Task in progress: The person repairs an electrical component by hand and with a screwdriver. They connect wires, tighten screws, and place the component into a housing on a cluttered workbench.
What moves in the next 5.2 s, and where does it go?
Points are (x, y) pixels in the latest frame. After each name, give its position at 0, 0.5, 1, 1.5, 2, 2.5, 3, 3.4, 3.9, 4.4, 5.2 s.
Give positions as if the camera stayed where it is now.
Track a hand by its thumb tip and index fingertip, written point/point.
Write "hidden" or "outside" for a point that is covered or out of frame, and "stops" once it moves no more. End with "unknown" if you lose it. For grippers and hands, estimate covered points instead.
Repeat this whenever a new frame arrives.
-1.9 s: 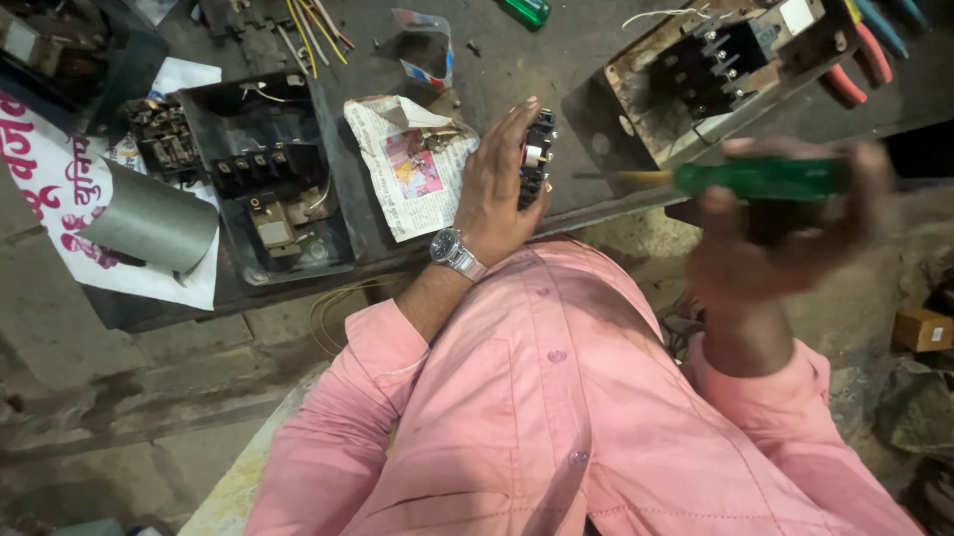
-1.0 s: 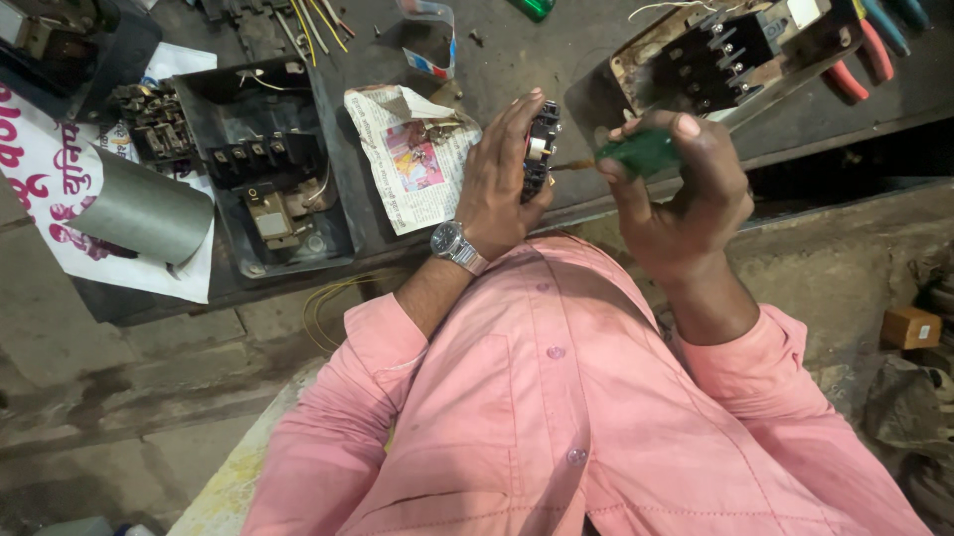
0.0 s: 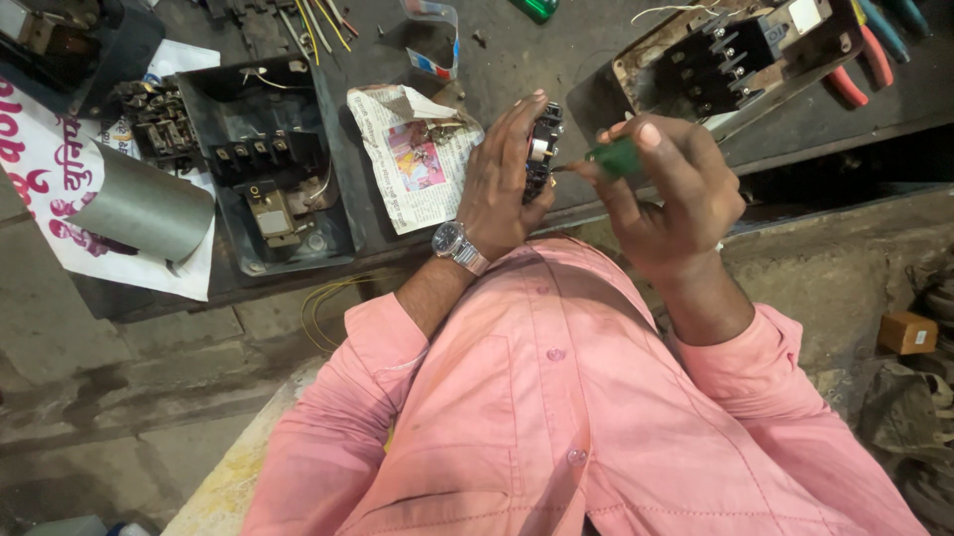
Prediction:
green-handled screwdriver: (608, 159) (546, 170) (540, 219) (625, 188) (578, 170) (583, 166) (578, 168) (594, 163) (590, 159) (588, 148) (588, 149)
left hand: (549, 184)/(536, 101) (548, 180)/(536, 98) (531, 161)/(540, 103) (547, 185)/(534, 102) stops
right hand: (583, 161)/(643, 121) (643, 136)/(648, 96) (545, 238)/(529, 213) (608, 201)/(628, 168) (573, 183)/(575, 163) (574, 178)/(577, 160) (571, 185)/(573, 162) (576, 178)/(575, 159) (570, 185)/(570, 162) (565, 173)/(567, 166) (559, 176)/(564, 162)

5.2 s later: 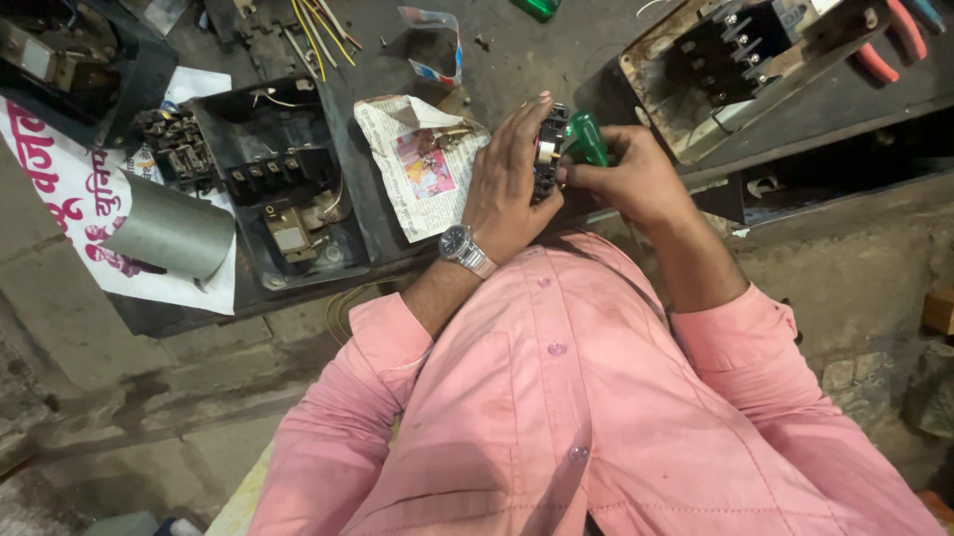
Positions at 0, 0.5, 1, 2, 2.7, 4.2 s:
green-handled screwdriver: (592, 146) (687, 151) (660, 173) (617, 176) (606, 163) (604, 176)
right hand: (563, 174)/(569, 160) (653, 148)/(727, 94) (645, 174)/(722, 134) (610, 175)/(655, 145) (620, 181)/(633, 135) (629, 194)/(623, 156)

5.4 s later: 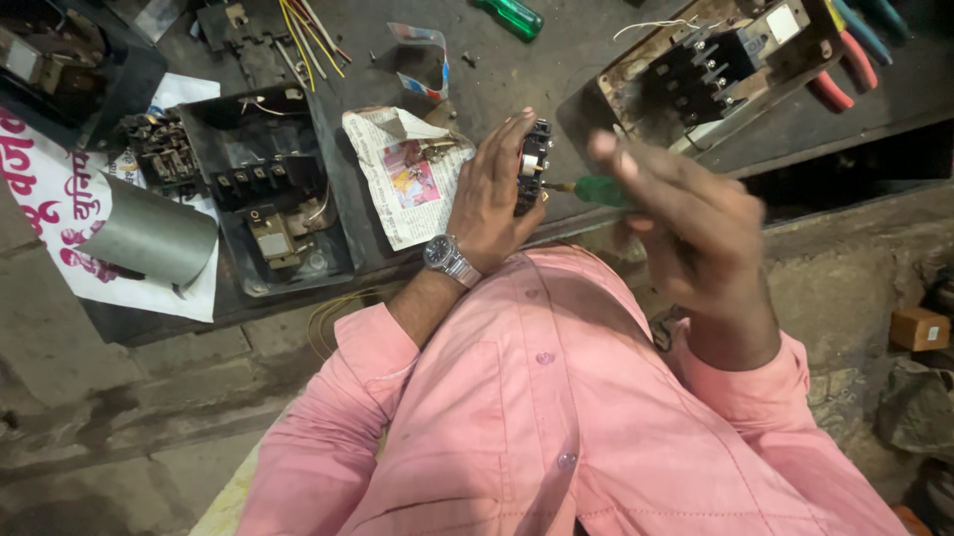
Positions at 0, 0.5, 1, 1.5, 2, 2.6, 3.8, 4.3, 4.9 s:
green-handled screwdriver: (593, 189) (619, 187) (729, 168) (756, 146) outside (734, 198) (805, 143) (719, 228) (515, 121)
black relay block with coil: (532, 165) (536, 172) (539, 167) (546, 164) (623, 123) (625, 160) (555, 129) (627, 122) (627, 122)
left hand: (540, 200)/(526, 116) (541, 206)/(534, 118) (543, 212)/(530, 118) (549, 208)/(532, 112) (632, 166)/(593, 60) (613, 165)/(606, 144) (593, 126)/(548, 155) (514, 209)/(501, 219) (356, 285)/(275, 270)
right hand: (618, 212)/(627, 178) (636, 213)/(656, 155) (742, 189)/(807, 161) (758, 184)/(825, 180) outside (673, 218)/(700, 151) (767, 120)/(773, 107) (815, 191)/(757, 187) (551, 157)/(536, 152)

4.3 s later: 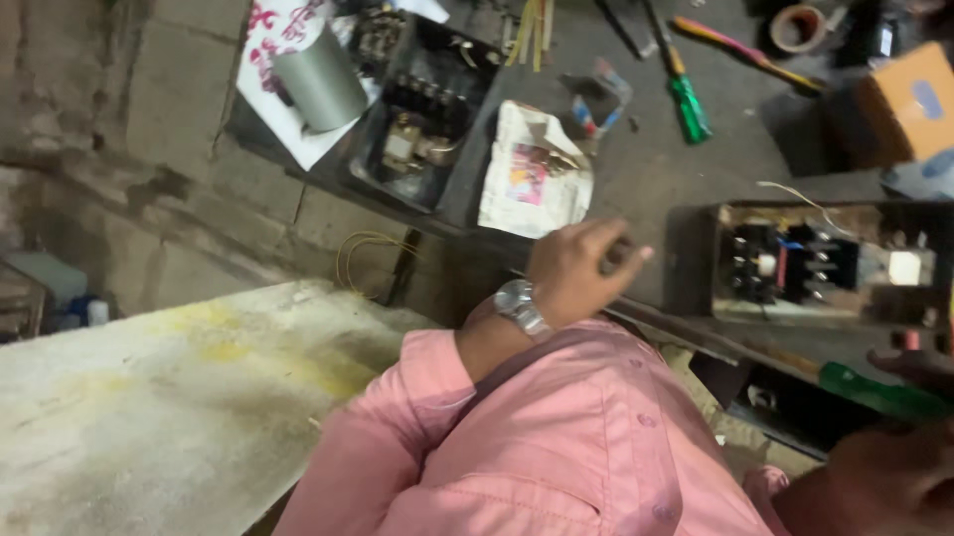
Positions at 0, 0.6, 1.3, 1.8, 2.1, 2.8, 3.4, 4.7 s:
green-handled screwdriver: (842, 381) (700, 196) (745, 189) stops
black metal starter housing: (423, 116) (423, 116) (478, 127) (481, 120) (498, 127) (500, 106) (516, 105) (555, 165)
newspaper scrap holding small parts: (537, 173) (537, 173) (537, 173) (537, 173) (610, 156) (645, 208) stops
left hand: (644, 252)/(622, 251) (454, 214)/(402, 150) (432, 210)/(443, 187) (453, 169)/(435, 171) (470, 184)/(458, 198) (517, 229)/(515, 153) (498, 197)/(487, 153) (486, 204)/(468, 196)
right hand: (949, 404)/(884, 371) (685, 235)/(679, 222) (512, 239)/(517, 164) (565, 202)/(581, 161) (579, 208)/(586, 183) (646, 203)/(648, 185) (638, 209)/(646, 203) (667, 222)/(679, 216)

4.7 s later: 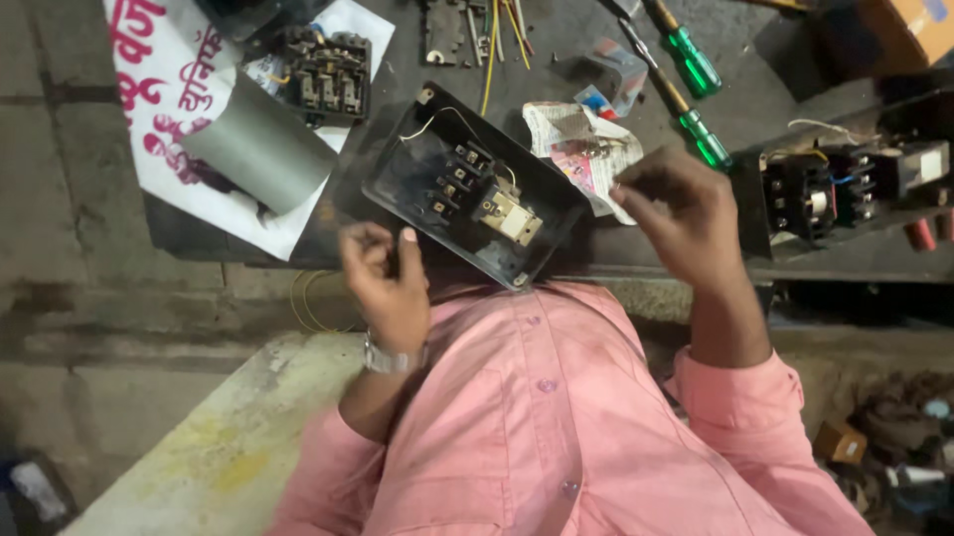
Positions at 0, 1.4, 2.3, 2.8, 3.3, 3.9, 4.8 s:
black metal starter housing: (474, 188) (474, 188) (474, 188) (474, 188) (474, 188) (525, 204) (521, 190)
small screw with washer: hidden (543, 243) (532, 253) (525, 243) (505, 237) (510, 196) (497, 191)
left hand: (428, 236)/(406, 234) (538, 250)/(536, 238) (537, 263)/(533, 241) (521, 255)/(519, 236) (496, 245)/(498, 231) (500, 201)/(501, 185) (490, 195)/(497, 175)
right hand: (613, 197)/(622, 187) (552, 247)/(550, 232) (540, 261)/(542, 244) (532, 248)/(525, 236) (520, 241)/(524, 232) (545, 223)/(553, 211) (506, 209)/(505, 188)

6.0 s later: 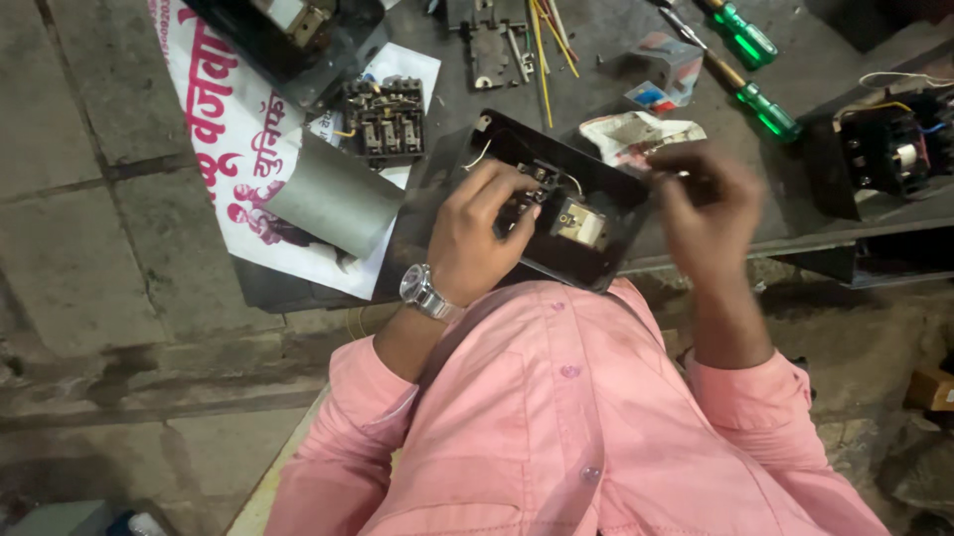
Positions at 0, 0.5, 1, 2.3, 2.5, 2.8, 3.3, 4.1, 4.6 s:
black metal starter housing: (552, 201) (537, 194) (522, 189) (555, 185) stops
newspaper scrap holding small parts: (638, 143) (638, 143) (605, 145) (694, 137) stops
small screw with washer: hidden hidden hidden (637, 190) (629, 190) (627, 196) (627, 211) (621, 184) (625, 191)
left hand: (531, 207)/(530, 185) (498, 207)/(500, 190) (479, 211)/(481, 194) (625, 195)/(630, 178) (615, 203)/(615, 188) (615, 210)/(616, 183) (607, 206)/(610, 188) (601, 183)/(603, 168) (607, 191)/(606, 177)
right hand: (665, 173)/(661, 157) (645, 167)/(649, 146) (612, 159)/(626, 141) (641, 204)/(650, 182) (635, 205)/(679, 184) (638, 201)/(680, 195) (646, 208)/(641, 194) (625, 197)/(631, 172) (635, 206)/(641, 183)

